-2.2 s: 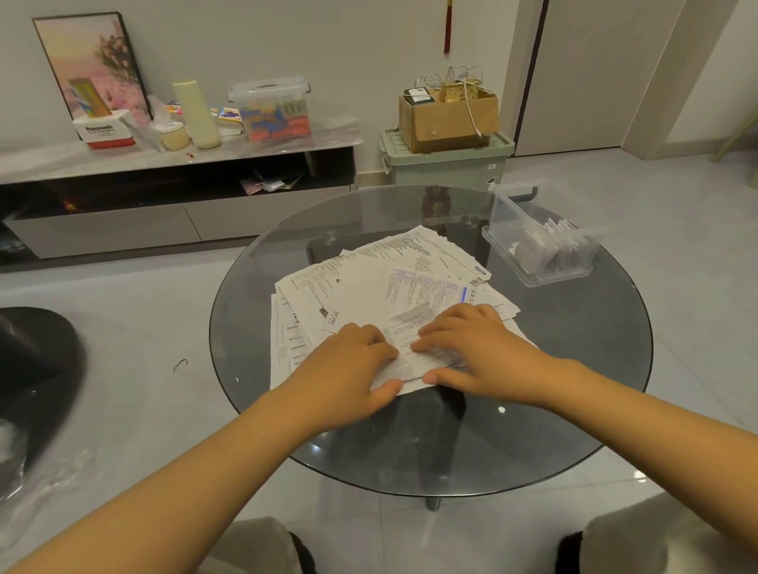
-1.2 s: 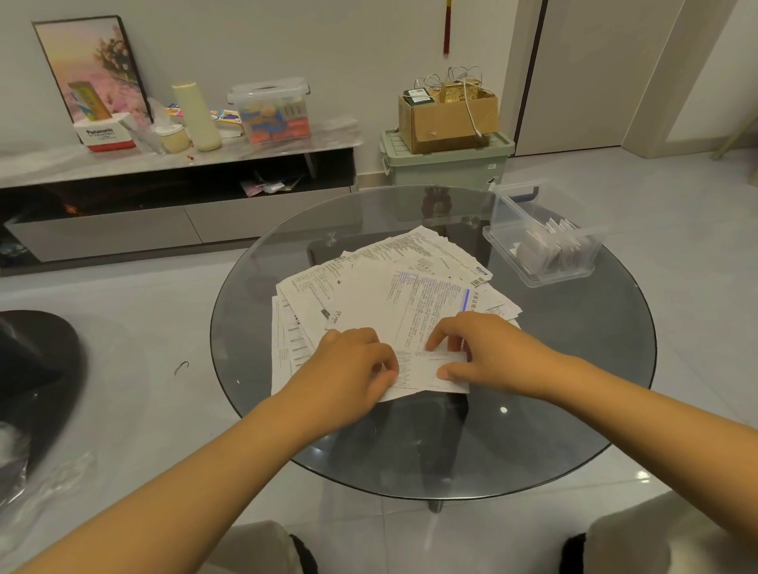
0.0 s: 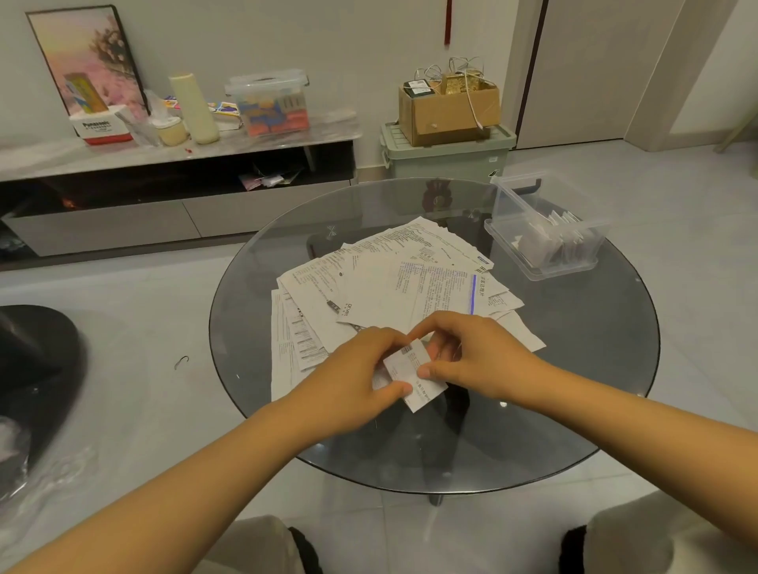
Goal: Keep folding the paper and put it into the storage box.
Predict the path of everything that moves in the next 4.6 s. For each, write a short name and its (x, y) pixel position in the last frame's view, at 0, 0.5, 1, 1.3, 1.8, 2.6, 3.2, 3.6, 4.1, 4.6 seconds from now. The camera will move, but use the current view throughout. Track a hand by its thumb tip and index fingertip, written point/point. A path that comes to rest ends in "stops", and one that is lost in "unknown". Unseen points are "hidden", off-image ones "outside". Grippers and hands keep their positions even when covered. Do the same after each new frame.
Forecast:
white printed leaflet: (413, 374) (413, 377) (434, 324) (472, 272) (567, 185) (584, 197) (580, 219) hidden hidden hidden
leaflet with blue stripe: (415, 296) (415, 296) (415, 296) (415, 296) (415, 296) (415, 296) (415, 296) (415, 296) (415, 296) (433, 298)
left hand: (416, 382)/(417, 342) (409, 390)/(412, 335) (418, 327)/(419, 294) (445, 265)/(452, 247) (531, 185)/(533, 174) (574, 200)/(576, 223) (572, 206)/(590, 217) (567, 192)/(584, 194) (472, 283)/(460, 265) (458, 351)/(450, 317)
right hand: (416, 368)/(409, 338) (413, 383)/(409, 344) (446, 326)/(449, 317) (483, 273)/(483, 262) (582, 186)/(584, 179) (602, 194)/(597, 192) (608, 207)/(600, 223) (604, 200)/(585, 202) (494, 277)/(479, 269) (474, 353)/(455, 320)

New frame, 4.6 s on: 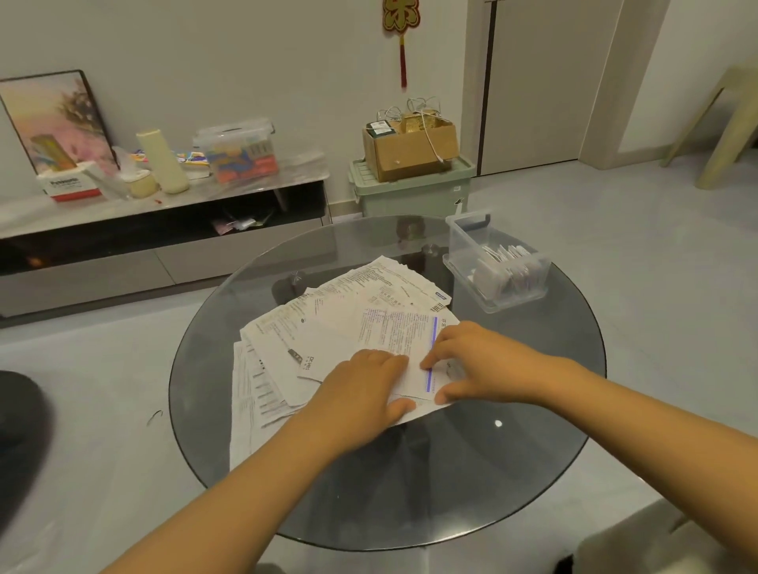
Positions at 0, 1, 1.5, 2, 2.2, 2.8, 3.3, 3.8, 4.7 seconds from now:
leaflet with blue stripe: (385, 343) (389, 371) (378, 380) (372, 384) (382, 385) (385, 394) (381, 379) (392, 379) (392, 407)
left hand: (415, 393)/(408, 358) (395, 377)/(388, 391) (341, 375)/(333, 365) (365, 411)/(336, 329) (366, 410)/(372, 371) (366, 383)/(372, 385) (361, 386)/(363, 345) (361, 394)/(386, 375) (404, 452)/(396, 411)
right hand: (431, 393)/(413, 361) (396, 377)/(397, 368) (388, 367)/(386, 312) (396, 419)/(390, 313) (410, 407)/(395, 307) (396, 382)/(403, 384) (388, 381)/(384, 336) (422, 377)/(387, 354) (399, 398)/(397, 399)

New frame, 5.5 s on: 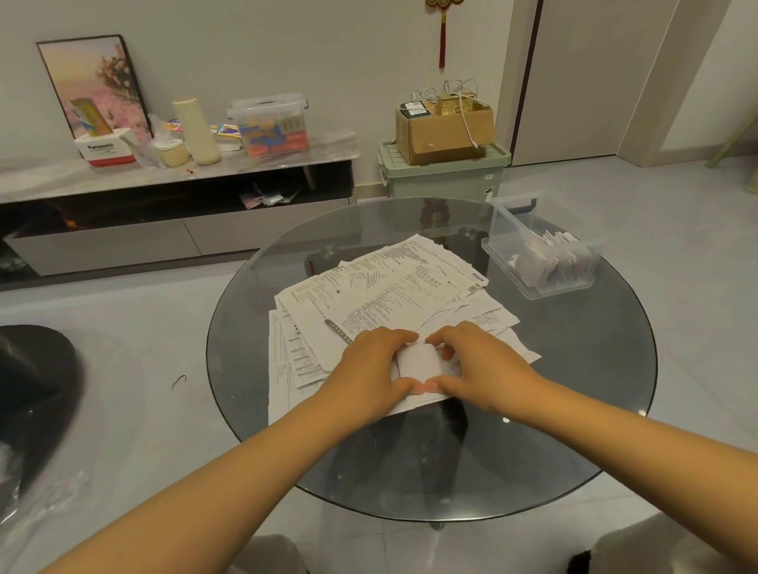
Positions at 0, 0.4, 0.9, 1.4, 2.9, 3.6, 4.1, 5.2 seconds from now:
leaflet with blue stripe: (419, 365) (417, 356) (469, 284) (597, 187) hidden hidden hidden hidden
leaflet with dark header band: (388, 305) (388, 305) (388, 305) (388, 305) (388, 305) (410, 301) (421, 340) (437, 349)
left hand: (424, 382)/(417, 327) (416, 346)/(412, 306) (452, 279)/(451, 269) (535, 201)/(547, 195) (569, 222)/(584, 219) (408, 330)/(379, 280) (420, 359)/(409, 321) (417, 367)/(410, 356)
right hand: (417, 379)/(421, 331) (429, 361)/(438, 356) (483, 285)/(487, 284) (612, 198)/(610, 203) (610, 224)/(590, 218) (479, 296)/(466, 281) (437, 371)/(425, 331) (438, 348)/(438, 329)

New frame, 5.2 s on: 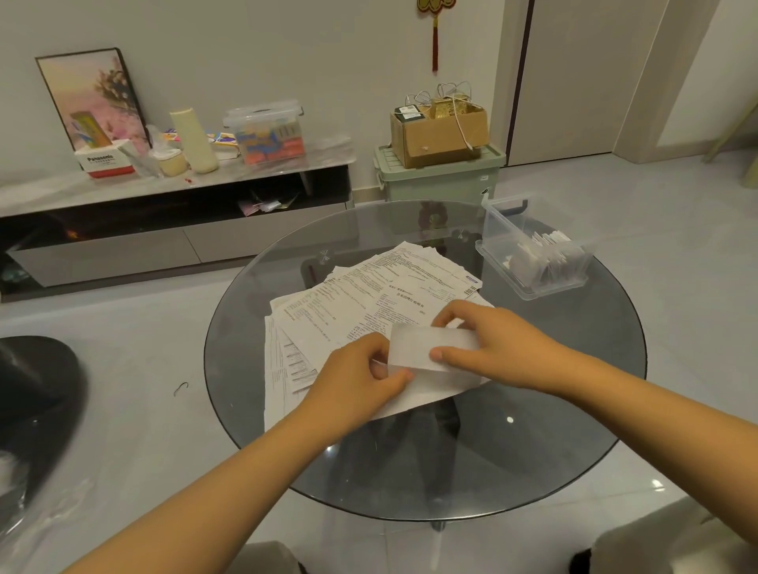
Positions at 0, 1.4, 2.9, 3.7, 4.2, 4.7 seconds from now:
leaflet with dark header band: (426, 350) (424, 361) (444, 375) (424, 357) (448, 284) (534, 201)
left hand: (410, 368)/(402, 358) (426, 377)/(428, 351) (447, 394)/(442, 375) (417, 349)/(418, 342) (433, 279)/(440, 279) (512, 212)/(515, 209)
right hand: (429, 350)/(429, 331) (428, 379)/(420, 353) (461, 381)/(437, 365) (423, 358)/(434, 340) (454, 277)/(456, 282) (551, 202)/(545, 210)

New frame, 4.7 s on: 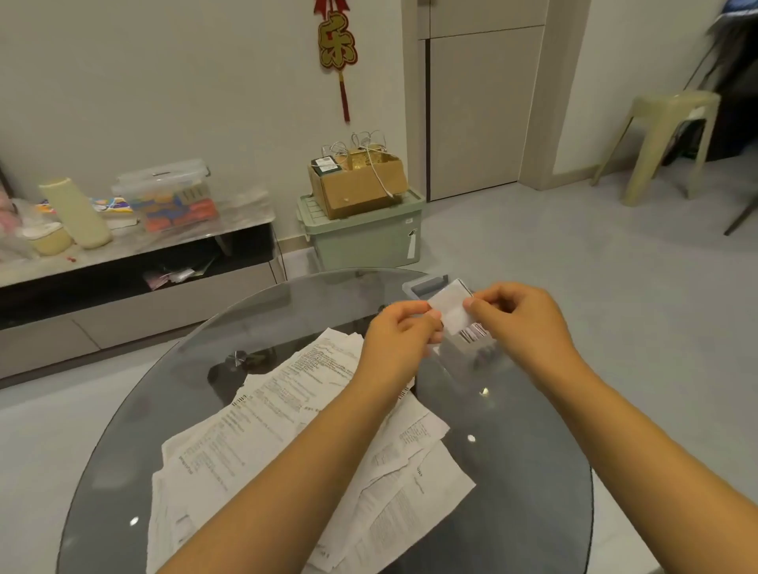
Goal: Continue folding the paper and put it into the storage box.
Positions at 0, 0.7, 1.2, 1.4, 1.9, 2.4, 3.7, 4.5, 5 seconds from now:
leaflet with dark header band: (451, 307) (493, 301) (487, 316) (487, 321) hidden hidden hidden hidden hidden
small leaflet with black title: (361, 462) (361, 462) (361, 462) (361, 462) (361, 462) (361, 462) (324, 504) (333, 536) (340, 531)
left hand: (432, 311)/(434, 305) (482, 316)/(490, 319) (474, 314)/(486, 316) (476, 314)/(493, 304) (457, 295)/(471, 311) (448, 300)/(457, 330) (332, 550)/(328, 482) (340, 552)/(327, 541) (345, 552)/(325, 465)
right hand: (469, 298)/(465, 308) (512, 295)/(506, 295) (502, 303)/(498, 306) (501, 304)/(497, 309) (499, 302)/(474, 309) (480, 316)/(457, 342) (354, 534)/(334, 484) (365, 483)/(371, 512) (349, 546)/(335, 445)

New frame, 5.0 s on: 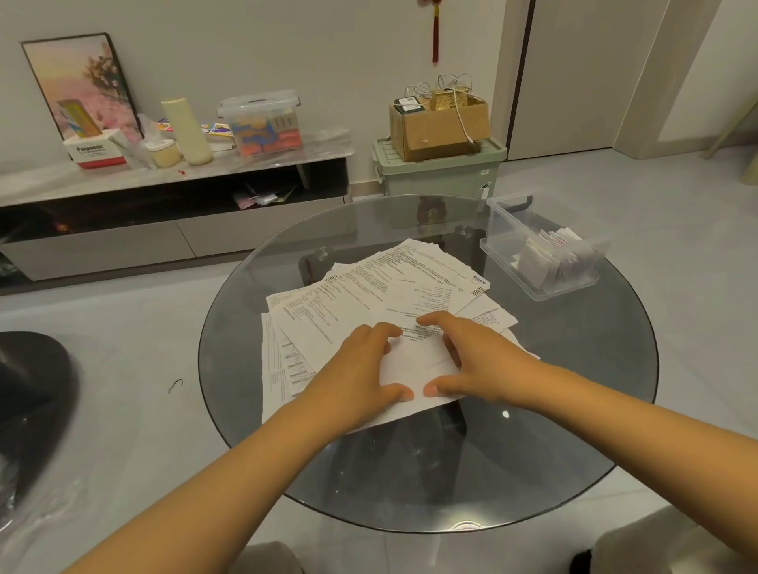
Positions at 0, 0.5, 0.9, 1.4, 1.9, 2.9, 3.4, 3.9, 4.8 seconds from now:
small leaflet with black title: (415, 369) (418, 380) (415, 374) (411, 364) (402, 372) (468, 319) (557, 313) (559, 319) (545, 313)
left hand: (417, 387)/(405, 325) (419, 400)/(418, 361) (403, 367)/(396, 380) (398, 365)/(398, 355) (402, 383)/(398, 360) (452, 308)/(450, 310) (514, 317)/(518, 306) (553, 344)/(559, 312) (522, 327)/(511, 300)
right hand: (419, 386)/(414, 313) (426, 390)/(411, 359) (424, 362)/(428, 369) (421, 356)/(411, 333) (410, 372)/(402, 364) (469, 311)/(474, 318) (560, 315)/(555, 303) (554, 312)/(548, 300) (543, 303)/(524, 286)

